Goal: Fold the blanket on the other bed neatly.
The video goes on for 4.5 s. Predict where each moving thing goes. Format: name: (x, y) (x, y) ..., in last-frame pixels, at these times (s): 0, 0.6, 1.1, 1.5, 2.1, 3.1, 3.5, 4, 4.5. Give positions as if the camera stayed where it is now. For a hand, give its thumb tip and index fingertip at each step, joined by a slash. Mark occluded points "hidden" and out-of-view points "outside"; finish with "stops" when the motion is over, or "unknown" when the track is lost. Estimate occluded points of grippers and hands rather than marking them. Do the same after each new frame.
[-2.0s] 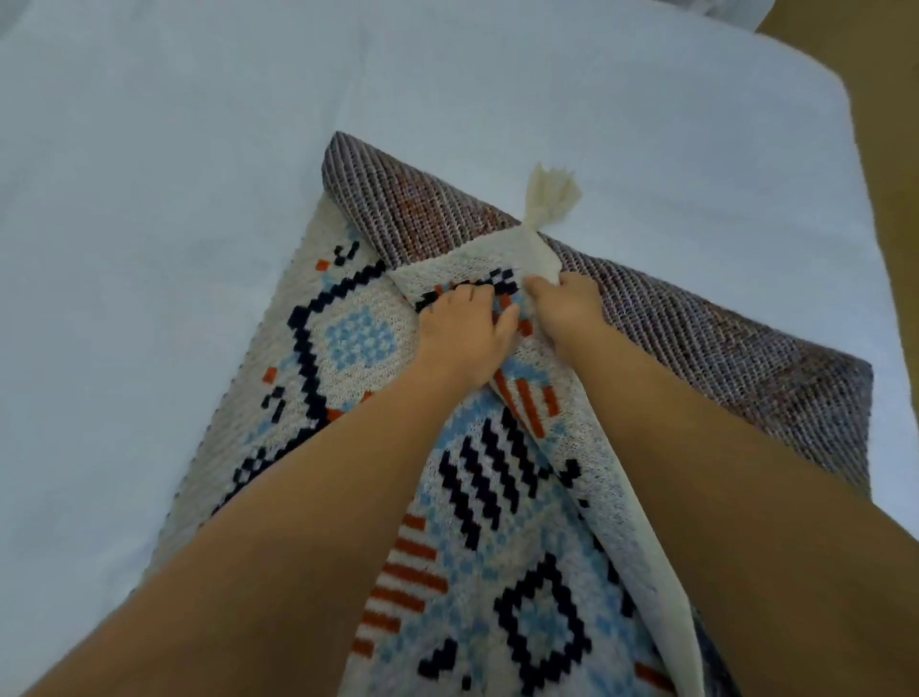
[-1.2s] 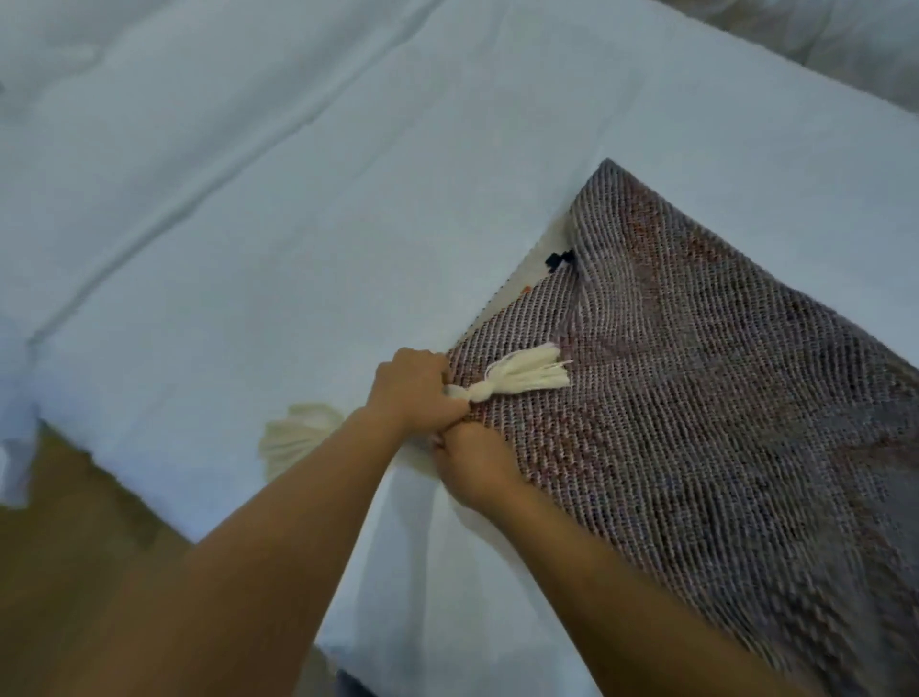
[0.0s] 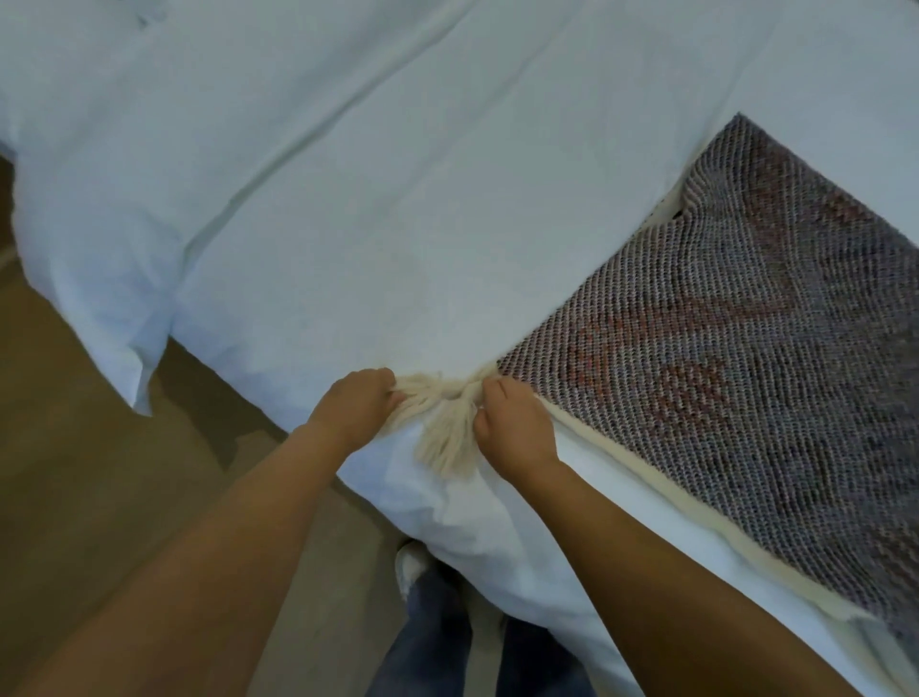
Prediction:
patterned knit blanket with tassels: (783, 366) (784, 364) (848, 393) (832, 364) (772, 350) (814, 387) (814, 387) (814, 387) (814, 397)
left hand: (402, 384)/(386, 394) (435, 398)/(435, 374) (624, 340)/(605, 322) (660, 259)/(644, 234) (647, 225)/(636, 217) (624, 421)/(618, 368) (677, 465)/(662, 404) (828, 614)/(863, 563) (832, 639)/(872, 586)
right hand: (485, 403)/(484, 387) (473, 420)/(475, 371) (657, 387)/(648, 384) (698, 255)/(684, 258) (708, 167)/(696, 160) (639, 401)/(668, 372) (723, 473)/(753, 443) (865, 666)/(875, 626) (890, 673)/(884, 641)

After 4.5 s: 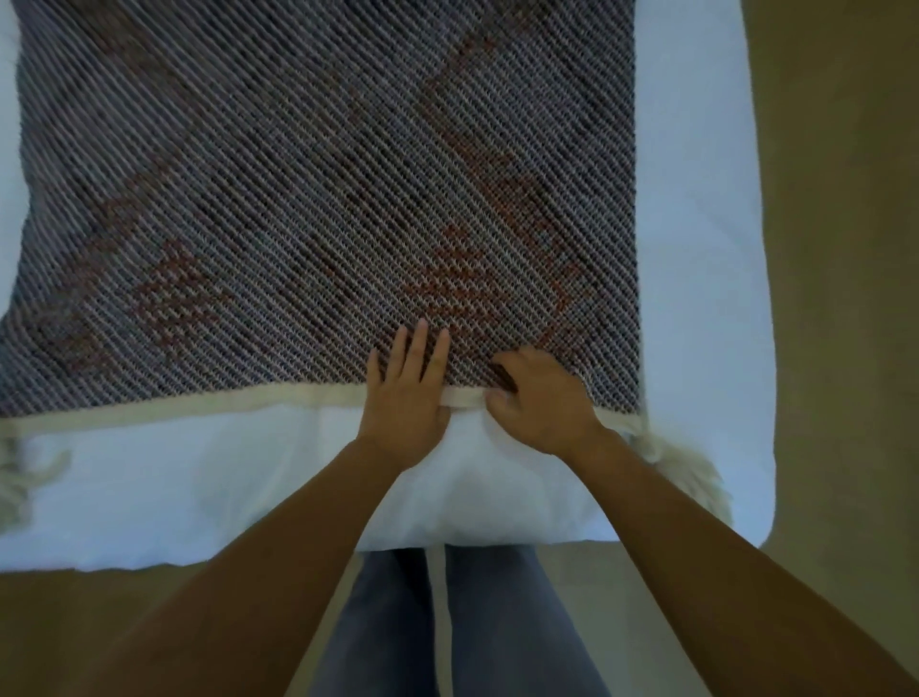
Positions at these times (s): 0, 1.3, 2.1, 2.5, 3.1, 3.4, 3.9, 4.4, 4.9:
patterned knit blanket with tassels: (323, 180) (368, 144) (304, 210) (239, 206) (195, 195) (156, 177) (131, 182) (131, 182) (195, 179)
left hand: (444, 393)/(439, 325) (596, 153)/(581, 104) (317, 50)/(296, 61) (50, 109)/(36, 117) (27, 150)/(31, 153) (36, 221)/(11, 227) (37, 312)/(20, 306) (32, 210)/outside outside
right hand: (486, 388)/(495, 356) (607, 245)/(622, 273) (285, 221)/(296, 234) (55, 262)/(86, 263) (30, 330)/(76, 312) (26, 359)/(58, 352) outside (17, 252)/(19, 259) (73, 66)/(91, 71)

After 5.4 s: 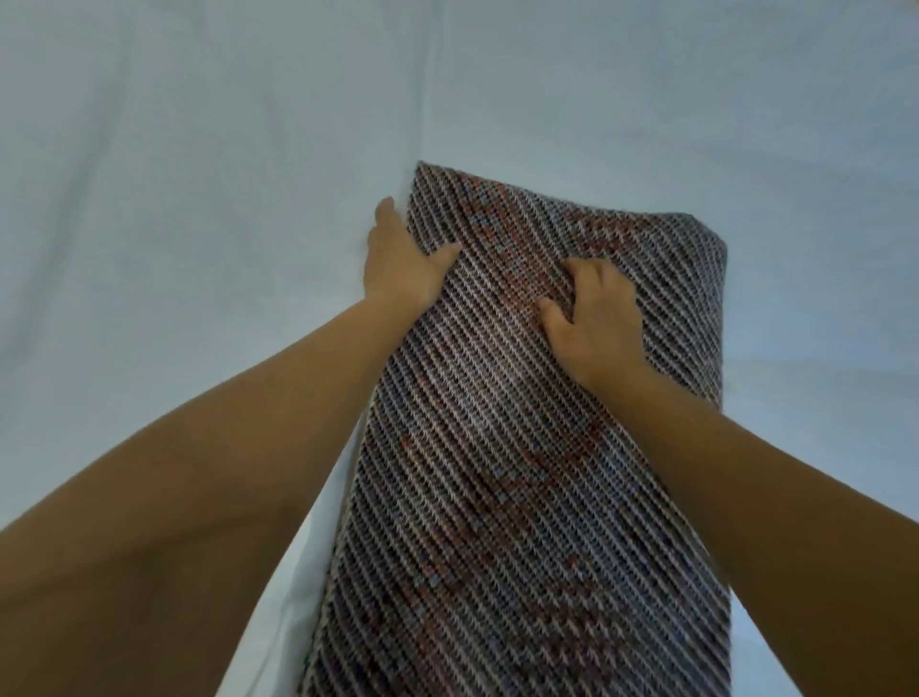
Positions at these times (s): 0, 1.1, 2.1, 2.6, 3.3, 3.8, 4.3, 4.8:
patterned knit blanket with tassels: (538, 424) (551, 502) (551, 472) (550, 423) (536, 390) (517, 419) stops
left hand: (460, 239)/(395, 204) outside (596, 414)/(607, 351) (615, 262)/(602, 197) (582, 225)/(591, 187) (539, 268)/(493, 203) (543, 376)/(496, 314) (518, 377)/(480, 313)
right hand: (543, 292)/(574, 255) outside (617, 434)/(626, 373) (642, 261)/(661, 214) (644, 247)/(676, 201) (590, 292)/(625, 247) (612, 419)/(640, 371) (620, 426)/(657, 386)

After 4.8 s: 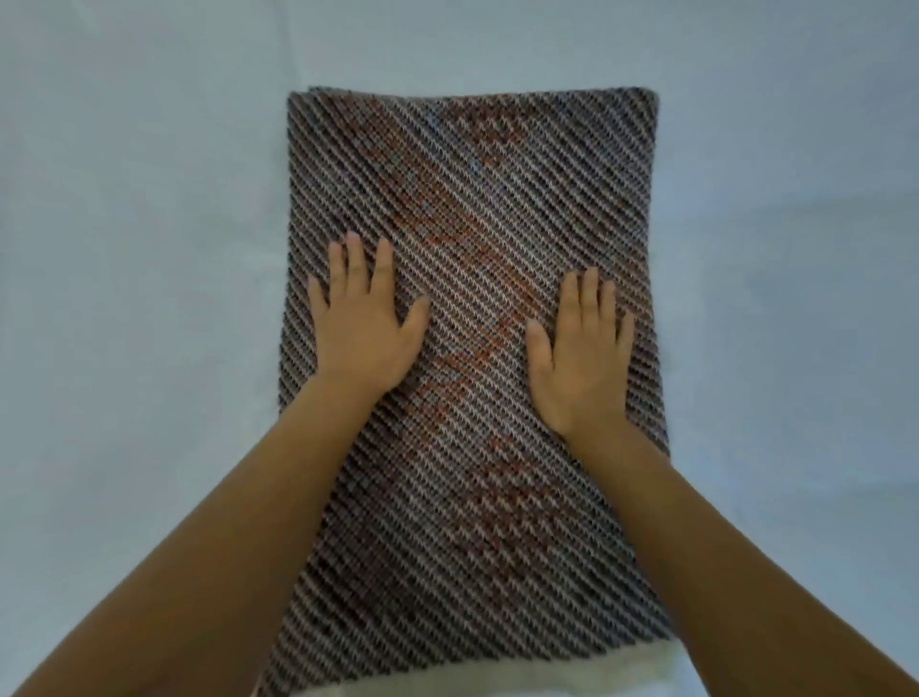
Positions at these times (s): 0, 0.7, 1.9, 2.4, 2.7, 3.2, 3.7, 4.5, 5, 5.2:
patterned knit blanket with tassels: (474, 352) (474, 352) (477, 322) (484, 434) (475, 478) (470, 510) (470, 510) (470, 510) (478, 630) outside
left hand: (424, 287)/(379, 232) (413, 503)/(381, 432) (414, 166)/(369, 127) (348, 511)/(358, 470) (309, 694)/(338, 635) (450, 600)/(436, 515) (368, 516)/(306, 451) (371, 425)/(257, 391) (346, 607)/(313, 532) outside
right hand: (534, 313)/(576, 267) (531, 495)/(559, 440) (521, 166)/(568, 132) (645, 517)/(665, 490) outside/(653, 685) (469, 609)/(498, 518) (523, 515)/(556, 445) (538, 432)/(633, 370) (645, 660)/(696, 628) outside

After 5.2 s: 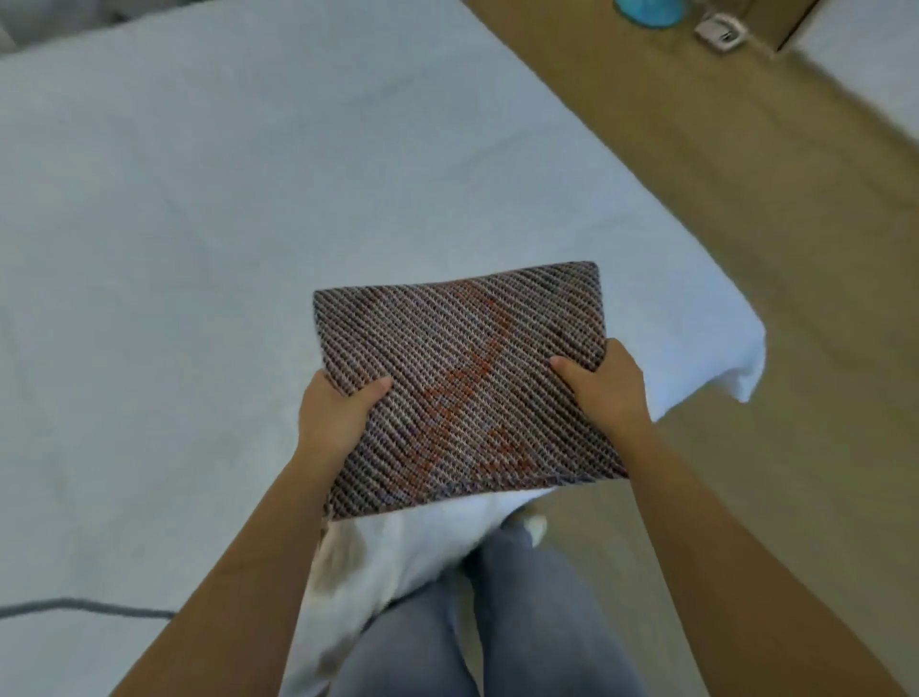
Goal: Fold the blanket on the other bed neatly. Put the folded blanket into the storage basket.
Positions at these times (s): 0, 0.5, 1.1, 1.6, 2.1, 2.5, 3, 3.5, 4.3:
patterned knit blanket with tassels: (467, 388) outside outside outside outside outside outside outside outside
left hand: (391, 374)/(360, 364) outside outside outside unknown
right hand: (554, 351)/(580, 350) outside unknown

